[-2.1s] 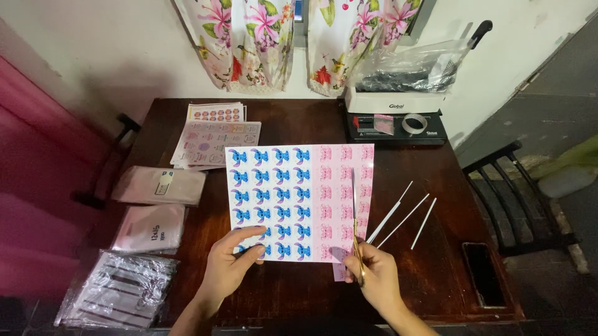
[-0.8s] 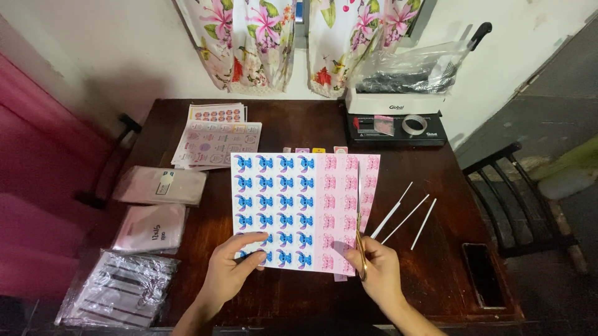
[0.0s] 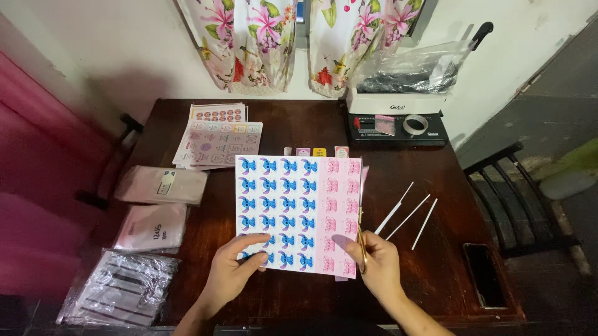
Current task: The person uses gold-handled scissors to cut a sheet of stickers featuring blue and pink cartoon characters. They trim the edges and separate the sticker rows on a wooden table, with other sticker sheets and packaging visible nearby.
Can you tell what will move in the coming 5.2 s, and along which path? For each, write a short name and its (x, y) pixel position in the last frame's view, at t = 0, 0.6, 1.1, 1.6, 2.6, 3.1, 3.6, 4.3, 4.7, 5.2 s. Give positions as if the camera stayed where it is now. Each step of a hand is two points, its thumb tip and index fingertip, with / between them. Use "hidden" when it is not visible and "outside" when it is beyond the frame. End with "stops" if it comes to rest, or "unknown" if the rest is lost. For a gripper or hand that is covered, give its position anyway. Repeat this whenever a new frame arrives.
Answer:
sticker sheet with blue cartoon characters: (298, 216) (260, 154) (277, 162) (279, 163) (278, 163) (275, 165) (286, 180) (283, 186) (296, 194) (297, 192)
gold-handled scissors: (361, 225) (338, 250) (339, 243) (339, 243) (340, 239) (338, 239) (341, 241) (338, 241) (346, 241) (347, 240)
pink sticker strip: (363, 209) (329, 258) stops
left hand: (265, 256)/(268, 239) (241, 214)/(239, 195) (255, 221)/(253, 201) (256, 222)/(254, 202) (257, 221)/(256, 202) (255, 223)/(253, 203) (263, 236)/(262, 216) (258, 240)/(259, 220) (270, 245)/(272, 225) (271, 243)/(272, 223)
right hand: (346, 244)/(351, 254) (337, 286)/(339, 280) (338, 277)/(336, 279) (339, 277)/(335, 279) (337, 275)/(341, 280) (335, 276)/(340, 280) (338, 277)/(340, 280) (342, 271)/(339, 280) (340, 270)/(340, 275) (341, 268)/(342, 274)

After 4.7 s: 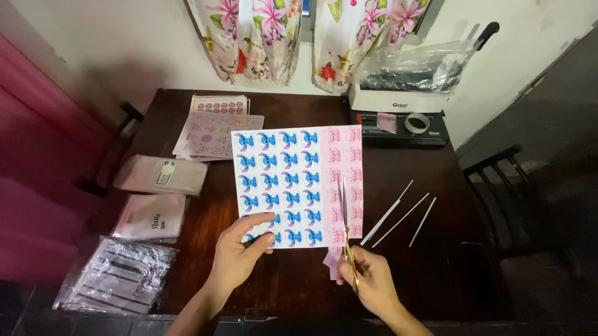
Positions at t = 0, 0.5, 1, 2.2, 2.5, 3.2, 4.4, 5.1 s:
sticker sheet with blue cartoon characters: (299, 188) (300, 186) (298, 185) (300, 193) (300, 194) (299, 196) (302, 205) (303, 212)
gold-handled scissors: (347, 237) (347, 235) (346, 234) (352, 228) (353, 228) (353, 228) (354, 226) (357, 224)
pink sticker strip: hidden hidden hidden (358, 187) (360, 187) (362, 189) (366, 196) (366, 199)
left hand: (271, 237)/(273, 218) (272, 235)/(273, 216) (271, 236)/(272, 216) (275, 241)/(278, 222) (277, 241)/(279, 222) (276, 242)/(279, 224) (279, 250)/(282, 232) (279, 255)/(284, 237)
right hand: (340, 265)/(339, 270) (340, 263)/(341, 269) (337, 262)/(340, 269) (341, 252)/(337, 253) (342, 254)/(344, 261) (342, 252)/(343, 261) (343, 250)/(341, 252) (342, 246)/(343, 249)

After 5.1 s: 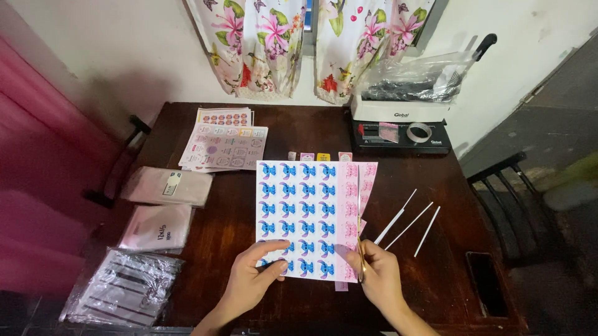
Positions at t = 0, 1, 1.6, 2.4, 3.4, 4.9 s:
sticker sheet with blue cartoon characters: (306, 220) (301, 218) (289, 167) (299, 174) (296, 176) (302, 199)
gold-handled scissors: (360, 231) (354, 223) (338, 250) (340, 251) (340, 249) (343, 245)
pink sticker strip: (366, 205) (349, 195) stops
left hand: (284, 263)/(288, 245) (279, 258)/(281, 241) (277, 216)/(276, 198) (284, 224)/(284, 204) (283, 227)/(283, 208) (289, 248)/(291, 228)
right hand: (346, 253)/(347, 257) (345, 244)/(347, 257) (339, 284)/(337, 287) (341, 282)/(339, 289) (337, 286)/(341, 293) (336, 279)/(340, 285)

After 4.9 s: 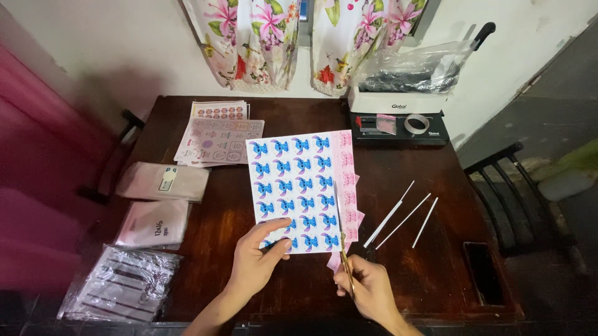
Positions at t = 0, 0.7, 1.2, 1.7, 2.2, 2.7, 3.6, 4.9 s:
sticker sheet with blue cartoon characters: (301, 193) (300, 203) (302, 208) (302, 208) (307, 217) (308, 218) (312, 220) (247, 210)
gold-handled scissors: (342, 239) (346, 235) (347, 233) (347, 232) (351, 229) (352, 230) (354, 227) (316, 271)
pink sticker strip: (349, 187) (353, 193) (354, 196) (355, 197) (360, 202) (361, 203) (359, 197) (338, 199)
left hand: (288, 242)/(290, 223) (292, 249)/(294, 229) (294, 255)/(296, 236) (295, 256)/(297, 237) (297, 263)/(301, 244) (298, 263)/(301, 245) (300, 263)/(304, 244) (249, 249)/(246, 233)
right hand: (336, 273)/(339, 278) (335, 266)/(336, 269) (336, 263)/(335, 265) (335, 263)/(339, 270) (339, 257)/(342, 260) (339, 256)/(346, 263) (342, 250)/(347, 258) (313, 289)/(321, 288)

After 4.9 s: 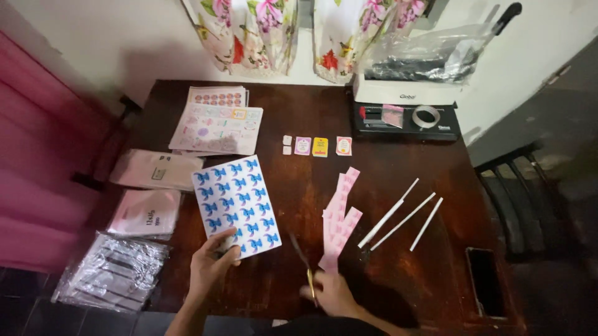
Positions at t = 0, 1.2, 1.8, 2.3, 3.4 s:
sticker sheet with blue cartoon characters: (236, 209) (273, 175) (272, 179) stops
gold-handled scissors: (308, 271) (311, 255) (305, 256) stops
left hand: (238, 250)/(235, 232) (269, 224)/(267, 203) (268, 231)/(267, 208) stops
right hand: (305, 289)/(314, 288) (308, 291)/(308, 292) (300, 292)/(301, 294) (300, 295)/(302, 297) (300, 293)/(304, 299)

